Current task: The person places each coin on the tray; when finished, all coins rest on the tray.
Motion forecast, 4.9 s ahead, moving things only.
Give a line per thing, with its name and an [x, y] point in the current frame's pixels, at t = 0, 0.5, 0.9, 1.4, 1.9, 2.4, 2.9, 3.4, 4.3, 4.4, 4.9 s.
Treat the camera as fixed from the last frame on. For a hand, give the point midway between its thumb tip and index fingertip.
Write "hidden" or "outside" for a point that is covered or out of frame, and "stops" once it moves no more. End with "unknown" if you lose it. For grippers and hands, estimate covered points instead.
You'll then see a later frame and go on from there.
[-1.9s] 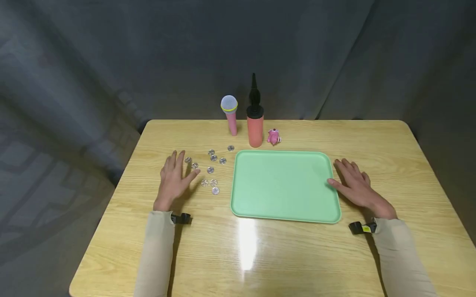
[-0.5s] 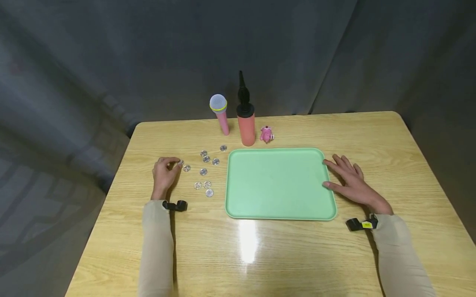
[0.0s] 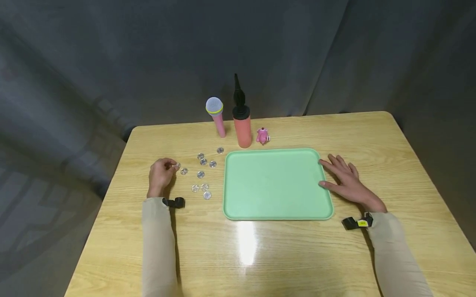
silver coin: [177, 166] [177, 166] [175, 166] [176, 167] [185, 163] [195, 160] [208, 161] [220, 162] [250, 162] [254, 162] [266, 161]
left hand: [177, 165] [176, 167] [175, 167] [173, 167] [181, 162] [193, 159] [207, 159] [220, 160] [250, 159] [253, 160] [267, 159]

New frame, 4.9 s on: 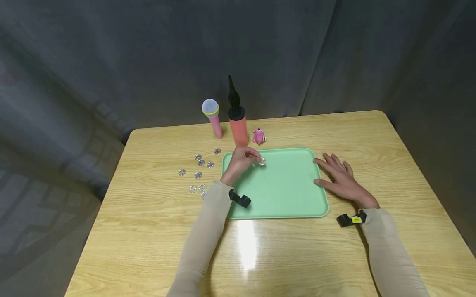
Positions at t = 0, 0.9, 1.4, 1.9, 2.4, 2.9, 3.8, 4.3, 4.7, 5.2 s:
silver coin: [262, 161] [281, 162] [290, 162] [297, 161] stops
left hand: [263, 159] [284, 160] [293, 159] [301, 159] [305, 160] [303, 158] [282, 152] [261, 153] [244, 150] [215, 150]

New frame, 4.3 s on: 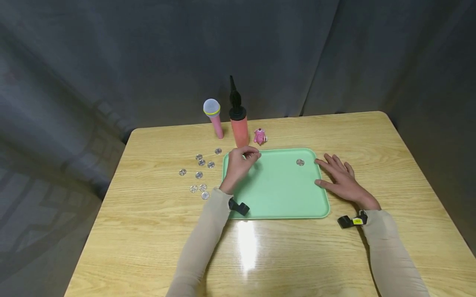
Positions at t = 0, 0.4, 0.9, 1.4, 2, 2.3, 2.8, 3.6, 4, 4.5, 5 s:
left hand: [262, 153] [245, 151] [216, 150] [189, 154] [180, 165] [182, 169] [184, 172] [182, 171] [180, 170] [180, 169] [186, 165]

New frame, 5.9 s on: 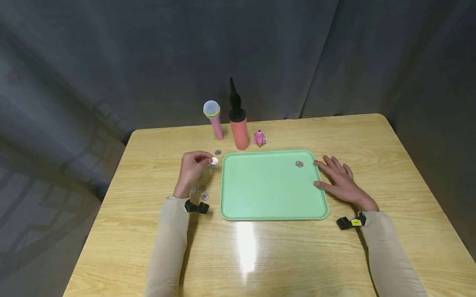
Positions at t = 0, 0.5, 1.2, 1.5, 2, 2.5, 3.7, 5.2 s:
silver coin: [214, 161] [229, 159] [250, 159] [258, 158] [269, 160] [278, 162] [283, 163] [283, 164]
left hand: [213, 158] [232, 157] [252, 156] [260, 157] [270, 157] [279, 159] [290, 161] [274, 151]

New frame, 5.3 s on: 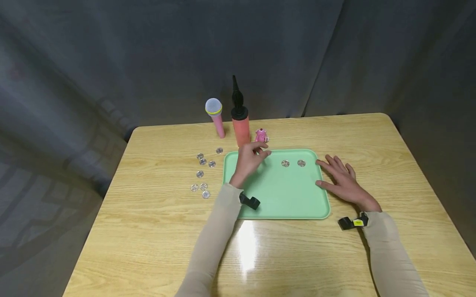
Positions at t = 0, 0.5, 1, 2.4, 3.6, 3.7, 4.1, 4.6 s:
left hand: [272, 150] [251, 151] [223, 156] [194, 185] [194, 189] [194, 189] [192, 188] [194, 182]

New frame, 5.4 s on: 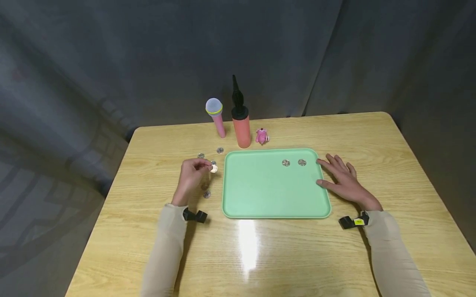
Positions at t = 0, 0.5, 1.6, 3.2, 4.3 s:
silver coin: [213, 168] [227, 163] [262, 161] [275, 163] [275, 163]
left hand: [213, 167] [227, 160] [264, 158] [280, 162] [276, 155]

